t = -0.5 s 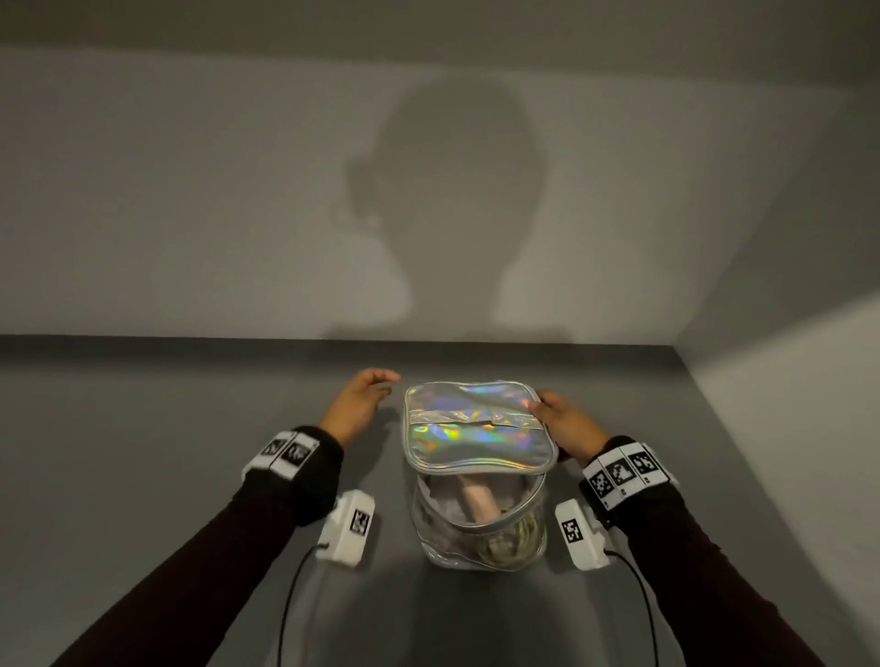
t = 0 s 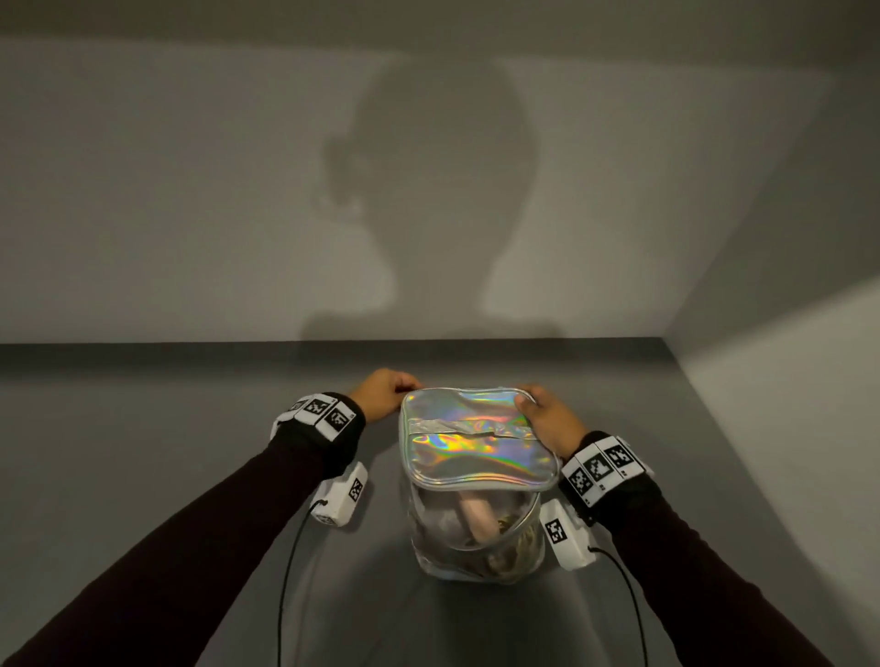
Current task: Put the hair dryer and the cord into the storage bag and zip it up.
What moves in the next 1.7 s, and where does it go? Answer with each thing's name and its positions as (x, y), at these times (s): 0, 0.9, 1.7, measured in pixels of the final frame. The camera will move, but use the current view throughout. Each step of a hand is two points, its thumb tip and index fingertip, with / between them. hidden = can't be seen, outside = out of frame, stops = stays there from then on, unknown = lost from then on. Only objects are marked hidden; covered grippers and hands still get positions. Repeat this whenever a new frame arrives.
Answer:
left hand: (415, 397)/(422, 394) (469, 456)/(461, 419) (468, 429)/(471, 409)
right hand: (517, 397)/(511, 395) (542, 415)/(529, 423) (558, 420)/(568, 428)

